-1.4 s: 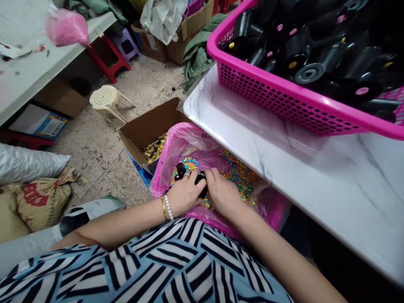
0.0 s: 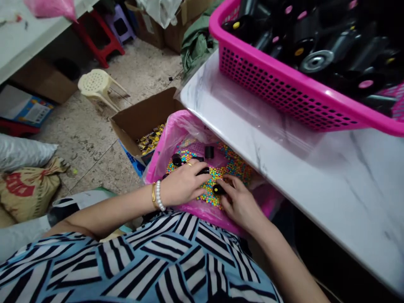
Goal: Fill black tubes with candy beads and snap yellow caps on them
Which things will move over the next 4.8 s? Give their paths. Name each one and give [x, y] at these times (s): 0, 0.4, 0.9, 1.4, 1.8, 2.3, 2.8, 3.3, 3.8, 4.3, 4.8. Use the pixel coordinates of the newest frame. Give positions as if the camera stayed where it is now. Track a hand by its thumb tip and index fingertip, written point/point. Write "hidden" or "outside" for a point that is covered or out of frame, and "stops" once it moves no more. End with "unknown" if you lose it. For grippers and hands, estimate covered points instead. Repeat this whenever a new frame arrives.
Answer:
black tube with yellow bead: [218, 189] [217, 186] [224, 196] [322, 171] [275, 193] [311, 179] [347, 155] stops
black tube with pink bead: hidden [204, 171] [205, 171] [207, 177] [205, 175] [208, 179] [217, 179] [222, 186] [225, 196] [272, 193] [360, 188]
left hand: [205, 188]/[211, 177] [200, 183]/[202, 178] [198, 185]/[206, 180] [204, 179]/[203, 181] [204, 179]/[210, 169] [207, 181]/[216, 175] [216, 185]/[219, 174] [201, 188]/[207, 177] [197, 185]/[201, 183] [210, 197]/[213, 183] [218, 195]/[211, 188]
right hand: [224, 194]/[214, 181] [212, 190]/[211, 181] [226, 201]/[219, 187] [307, 177]/[319, 162] [280, 196]/[275, 178] [298, 185]/[308, 168] [303, 184]/[323, 167] [218, 191]/[220, 185] [226, 196]/[218, 186] unknown

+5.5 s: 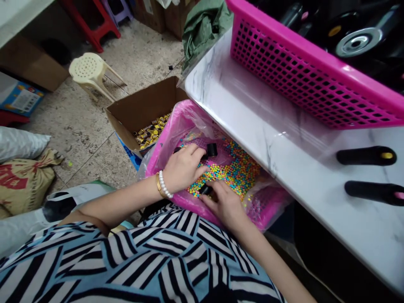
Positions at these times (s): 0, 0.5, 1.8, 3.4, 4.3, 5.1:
black tube with pink bead: [206, 190] [230, 195] hidden [398, 155] stops
black tube with teal bead: hidden hidden [243, 183] [261, 197] [213, 182] [207, 183]
left hand: [207, 168]/[206, 156] [204, 169]/[205, 163] [238, 187]/[248, 171] [263, 210]/[269, 192] [206, 165]/[212, 153] [202, 159]/[207, 150]
right hand: [204, 192]/[205, 185] [228, 207]/[228, 187] unknown

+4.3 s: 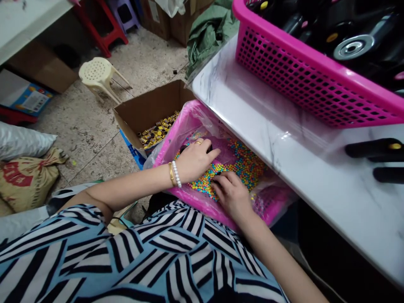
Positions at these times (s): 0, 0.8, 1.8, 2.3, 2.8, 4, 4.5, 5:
black tube with teal bead: [218, 179] [212, 180] [214, 182] [220, 189] [359, 176] stops
black tube with yellow bead: hidden hidden [217, 168] [214, 163] [226, 179] [225, 185] [282, 191] [374, 201]
left hand: [211, 163]/[217, 152] [206, 157]/[212, 149] [218, 173]/[225, 162] [217, 169]/[223, 157] [231, 187]/[239, 175] [214, 189]/[224, 177] [194, 155]/[193, 149] [213, 180]/[222, 170]
right hand: [215, 182]/[212, 179] [209, 184]/[207, 175] [215, 187]/[209, 179] [222, 194]/[220, 183] unknown

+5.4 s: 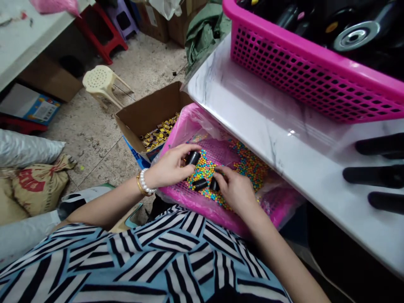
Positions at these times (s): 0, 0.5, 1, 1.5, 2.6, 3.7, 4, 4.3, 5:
black tube with pink bead: [214, 183] [216, 186] [219, 189] [212, 188] hidden [324, 161] stops
black tube with pink bead: [193, 159] [208, 182] [210, 180] [203, 174] [219, 180] [217, 173] [218, 177] [214, 184] [205, 187]
left hand: [192, 165]/[203, 148] [205, 187]/[208, 176] [206, 181]/[205, 169] [206, 183]/[207, 167] [227, 196]/[233, 174] [209, 184]/[210, 174] [206, 191]/[205, 182] [197, 174]/[196, 174] [196, 180]/[198, 175]
right hand: [217, 175]/[215, 170] [227, 206]/[211, 197] [221, 196]/[218, 178] [218, 191]/[210, 182] unknown

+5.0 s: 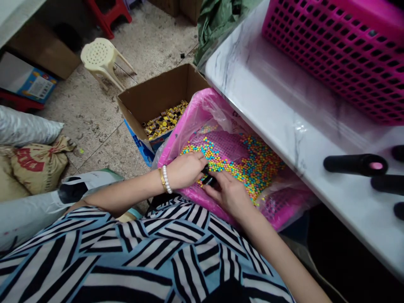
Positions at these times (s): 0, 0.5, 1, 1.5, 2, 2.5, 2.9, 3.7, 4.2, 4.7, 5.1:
black tube with pink bead: [210, 180] [231, 171] [229, 179] [217, 183] [248, 200] [373, 197] stops
black tube with yellow bead: hidden [210, 167] [208, 166] [208, 165] [240, 182] [238, 189] [226, 190] [206, 179] [219, 190] outside outside
black tube with pink bead: [183, 164] [183, 164] [183, 164] [183, 164] [183, 164] [183, 164] [183, 164] [194, 171] [202, 178] [226, 184] [228, 182]
left hand: [202, 173]/[204, 168] [205, 171]/[209, 166] [204, 169]/[208, 164] [206, 171]/[209, 164] [237, 188]/[247, 182] [235, 195]/[245, 187] [225, 188]/[228, 183] [191, 168]/[190, 168] [203, 184]/[217, 173] [214, 194]/[224, 186] [222, 188]/[225, 180]
right hand: [208, 183]/[210, 173] [230, 175]/[229, 164] [229, 180]/[227, 171] [217, 185]/[214, 177] [248, 207]/[256, 193] [362, 208]/outside [224, 192]/[231, 183] [203, 182]/[202, 172] [224, 192]/[219, 181] outside outside

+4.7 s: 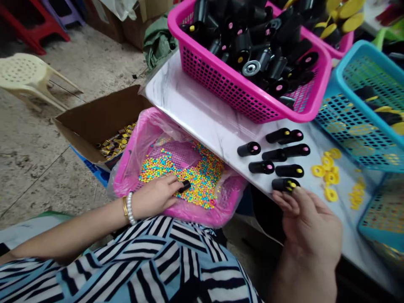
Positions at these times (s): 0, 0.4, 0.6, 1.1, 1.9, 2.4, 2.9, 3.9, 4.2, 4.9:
black tube with teal bead: [274, 156] [274, 156] [274, 156] [274, 156] [274, 156] [274, 156] [274, 156] [280, 138] [286, 137] [286, 137]
black tube with yellow bead: [289, 171] [289, 171] [289, 171] [289, 171] [289, 171] [289, 171] [289, 171] [283, 149] stops
black tube with pink bead: [249, 149] [249, 149] [249, 149] [249, 149] [249, 149] [249, 149] [249, 149] [250, 133] [257, 133] [257, 133]
black tube with pink bead: [261, 167] [261, 167] [261, 167] [261, 167] [261, 167] [261, 167] [261, 167] [268, 143] stops
black tube with yellow bead: [285, 184] [282, 176] [282, 176] [282, 176] [282, 176] [282, 176] [282, 176] [272, 156] stops
black tube with pink bead: [184, 186] [187, 184] [191, 189] [176, 186] [176, 184] [174, 185] [236, 135] [252, 117] [262, 121] [262, 121]
left hand: [176, 198]/[184, 189] [184, 191]/[185, 183] [188, 194]/[191, 188] [175, 196]/[176, 185] [167, 186]/[178, 177] [181, 188]/[184, 176] [235, 148]/[237, 135] [245, 148]/[270, 116] [245, 157]/[253, 143] [264, 178]/[258, 174]
right hand: [294, 188]/[294, 191] [302, 182]/[291, 191] [276, 196]/[269, 197] [174, 190]/[180, 185] [181, 183]/[181, 179] [188, 186]/[187, 183] [279, 181]/[303, 167] [260, 154]/[289, 135] [304, 192]/[308, 183] [328, 180]/[329, 177]

